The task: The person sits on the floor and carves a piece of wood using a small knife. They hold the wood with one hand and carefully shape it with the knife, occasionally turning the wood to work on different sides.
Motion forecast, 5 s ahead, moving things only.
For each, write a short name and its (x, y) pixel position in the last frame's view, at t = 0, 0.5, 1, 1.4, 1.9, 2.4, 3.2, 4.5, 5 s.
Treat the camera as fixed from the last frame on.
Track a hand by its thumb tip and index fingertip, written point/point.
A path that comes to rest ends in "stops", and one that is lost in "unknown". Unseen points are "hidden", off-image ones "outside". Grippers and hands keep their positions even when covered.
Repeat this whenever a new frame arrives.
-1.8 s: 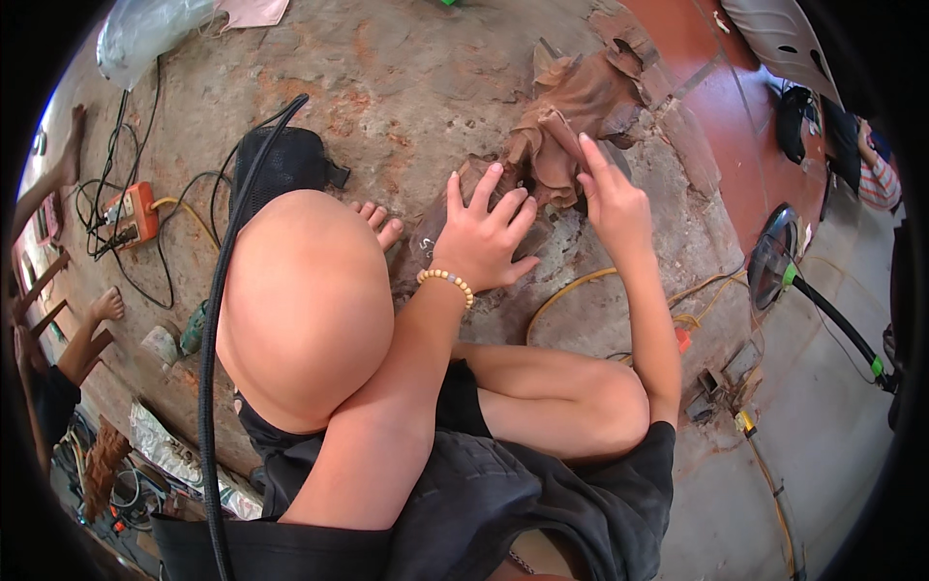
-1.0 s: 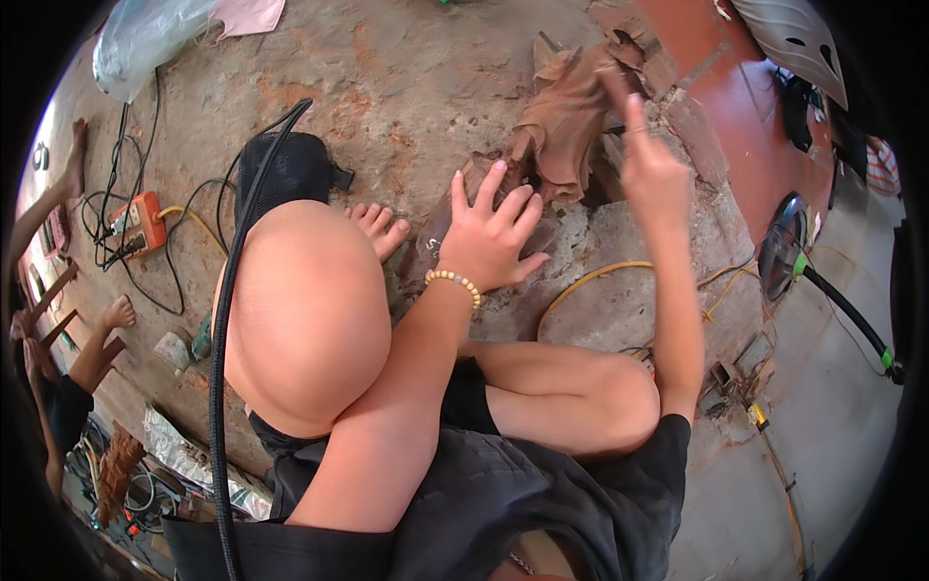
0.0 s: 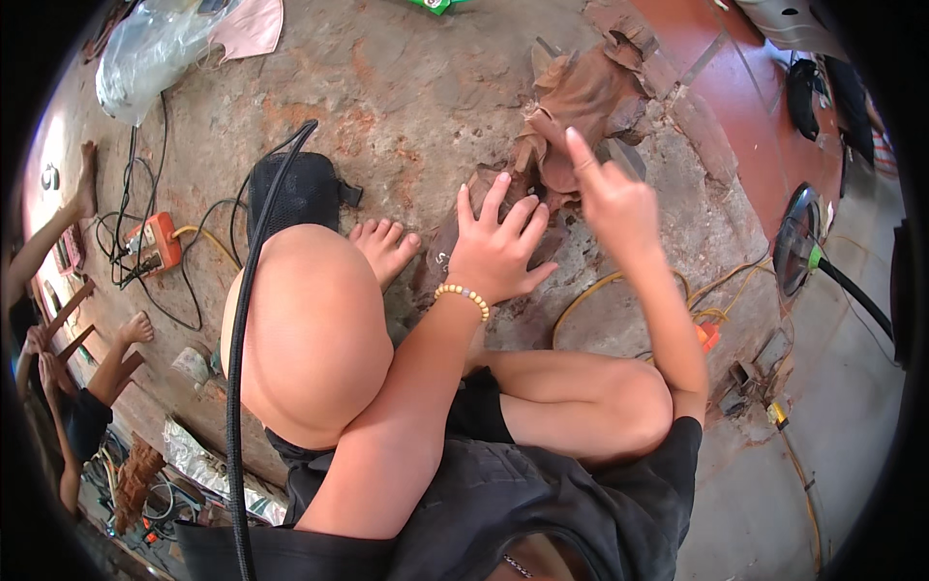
small reddish-brown stick-shaped tool: (552, 132) (585, 103) (620, 75) (627, 87) (542, 122) (619, 130) (566, 192) (645, 133) (596, 137)
left hand: (548, 266)/(543, 212) (547, 260)/(541, 208) (545, 263)/(541, 210) (546, 262)/(539, 209) (548, 265)/(541, 209) (551, 267)/(546, 209) (546, 266)/(547, 212) (530, 275)/(477, 188) (530, 276)/(477, 188)
right hand: (603, 165)/(584, 122) (615, 139)/(601, 100) (640, 130)/(623, 85) (634, 142)/(622, 99) (587, 149)/(577, 116) (638, 179)/(628, 135) (606, 228)/(585, 192) (653, 183)/(653, 135) (629, 196)/(616, 145)

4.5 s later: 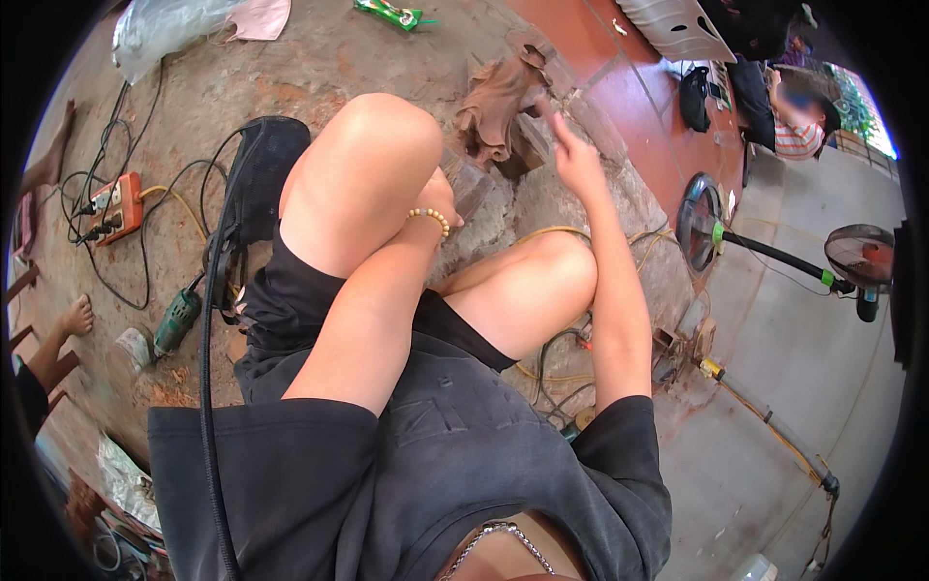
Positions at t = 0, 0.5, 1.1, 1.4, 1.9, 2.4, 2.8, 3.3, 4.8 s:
small reddish-brown stick-shaped tool: (547, 112) (513, 113) (506, 182) (501, 129) (484, 142) (543, 132) (591, 219) (634, 178) (500, 176)
left hand: (464, 224)/(423, 157) (464, 224)/(424, 155) (463, 226)/(423, 157) (468, 226)/(427, 155) (466, 229)/(426, 159) (459, 213)/(416, 147) (452, 233)/(430, 166) (455, 230)/(440, 169) (409, 225)/(414, 155)
right hand: (555, 145)/(553, 113) (538, 152)/(526, 118) (548, 175)/(517, 162) (523, 153)/(506, 131) (519, 161)/(496, 135) (555, 163)/(557, 141) (592, 240)/(599, 221) (633, 207)/(648, 185) (450, 184)/(476, 194)

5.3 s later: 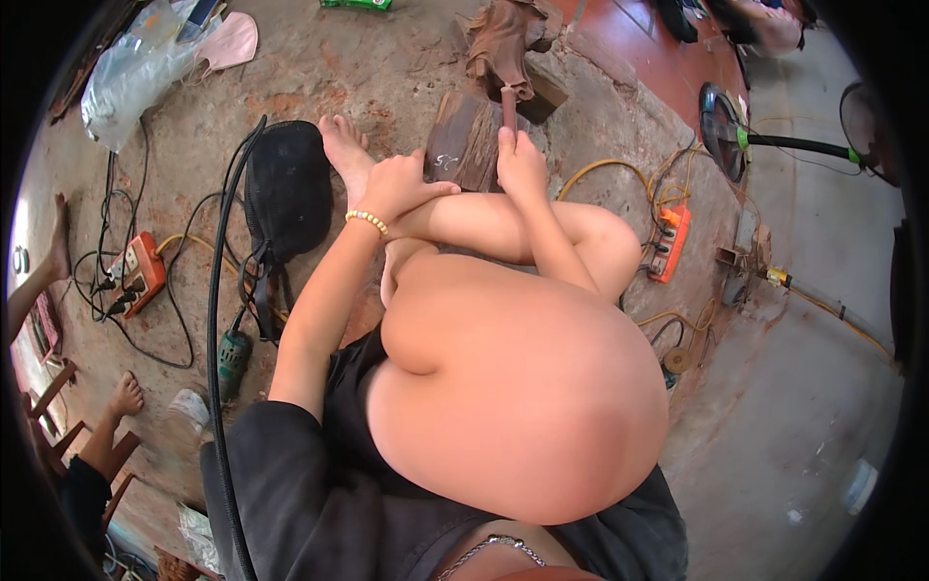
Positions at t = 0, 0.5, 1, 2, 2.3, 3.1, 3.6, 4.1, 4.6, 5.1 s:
small reddish-brown stick-shaped tool: (509, 112) (455, 144) (483, 103) (466, 121) (479, 83) (478, 87) (479, 98) (500, 101) (495, 142) (497, 133)
left hand: (455, 192)/(413, 165) (457, 202)/(425, 161) (444, 176)/(427, 130) (448, 161)/(417, 122) (445, 159)/(421, 126) (443, 159)/(419, 129) (437, 163)/(421, 126) (442, 166)/(419, 128) (438, 156)/(421, 124) (395, 222)/(388, 187)
right hand: (500, 131)/(505, 145) (476, 155)/(495, 154) (482, 118)/(496, 134) (497, 136)/(483, 118) (495, 121)/(485, 100) (491, 131)/(478, 109) (515, 128)/(490, 108) (523, 142)/(510, 115) (489, 168)/(507, 140) (492, 162)/(508, 134)

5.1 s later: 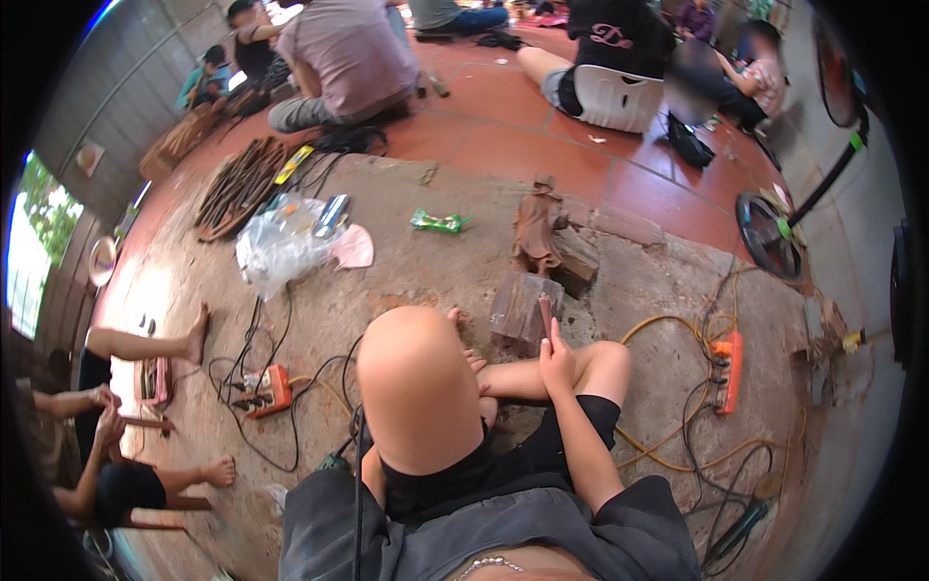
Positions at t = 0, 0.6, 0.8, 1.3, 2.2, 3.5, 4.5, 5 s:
small reddish-brown stick-shaped tool: (547, 318) (552, 307) (533, 323) (519, 325) (537, 305) (511, 320) (514, 319) (546, 292)
left hand: (478, 394)/(474, 369) (490, 359)/(479, 334) (488, 359)/(478, 332) (492, 372)/(485, 341) (344, 433)/(340, 423) (513, 348)/(492, 324) (507, 354)/(490, 324) (505, 357)/(489, 327)
right hand: (547, 342)/(555, 317) (568, 330)/(558, 300) (561, 337)/(547, 314) (559, 325)/(535, 311) (545, 332)/(533, 311) (547, 314)/(522, 303) (546, 329)/(529, 308) (572, 317)/(557, 291)

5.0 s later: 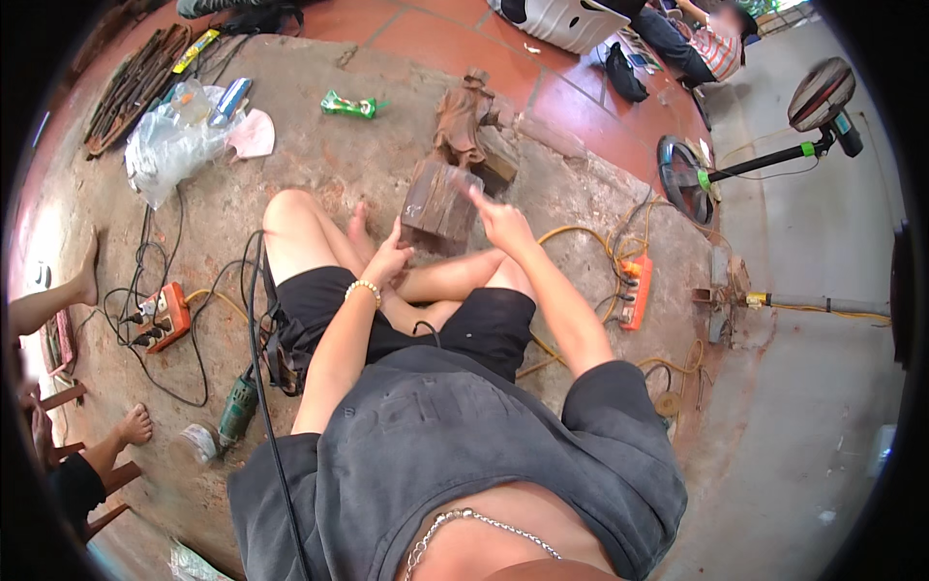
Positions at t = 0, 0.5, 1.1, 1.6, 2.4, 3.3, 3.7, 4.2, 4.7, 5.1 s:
small reddish-brown stick-shaped tool: (464, 189) (479, 211) (461, 200) (463, 250) (430, 228) (459, 229) (463, 213) (536, 222) (418, 261) (493, 224)
left hand: (415, 254)/(398, 221) (413, 254)/(396, 220) (415, 251)/(398, 219) (415, 252)/(398, 218) (414, 252)/(396, 221) (413, 256)/(393, 223) (418, 255)/(390, 220) (418, 252)/(400, 223) (412, 245)/(389, 220) (403, 239)/(388, 216)
right hand: (489, 218)/(477, 190) (497, 232)/(497, 204) (483, 223)/(464, 205) (484, 266)/(475, 243) (463, 237)/(450, 224) (484, 234)/(482, 210) (469, 251)/(462, 227) (499, 253)/(502, 234) (448, 273)/(440, 254) (476, 252)/(478, 235)

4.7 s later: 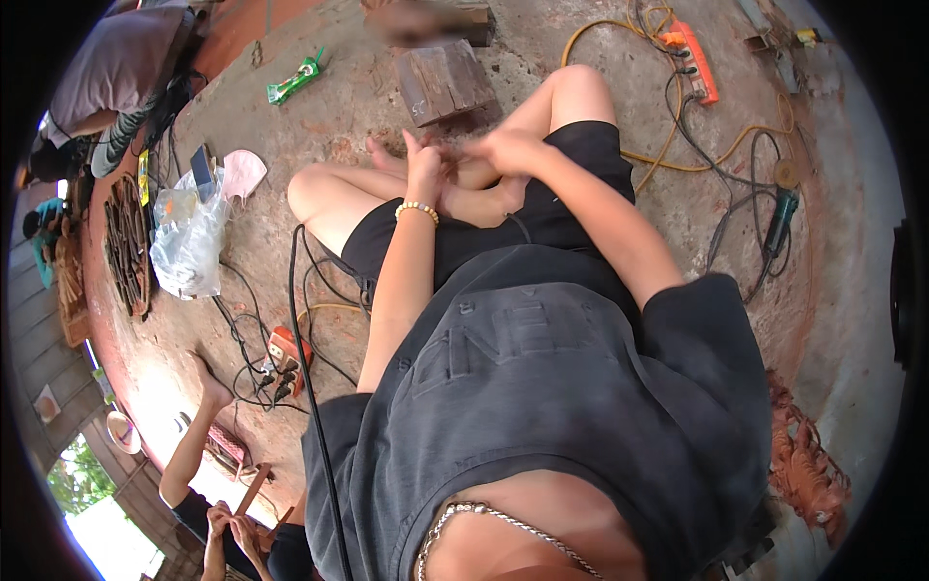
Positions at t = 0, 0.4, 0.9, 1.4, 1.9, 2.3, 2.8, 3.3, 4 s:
small reddish-brown stick-shaped tool: (457, 150) (498, 68) (463, 99) (460, 111) (455, 32) (421, 45) (451, 49) (459, 63) (487, 96)
left hand: (442, 141)/(406, 135) (430, 141)/(403, 133) (428, 145)/(398, 129) (428, 155)/(399, 136) (448, 147)/(421, 126) stops
right hand: (493, 140)/(472, 129) (503, 104)/(493, 88) (502, 97)/(480, 91) (504, 109)/(472, 106) (491, 60)/(462, 49) (469, 51)/(443, 43) (491, 52)/(460, 44) (505, 61)/(472, 55) (514, 94)/(492, 79)

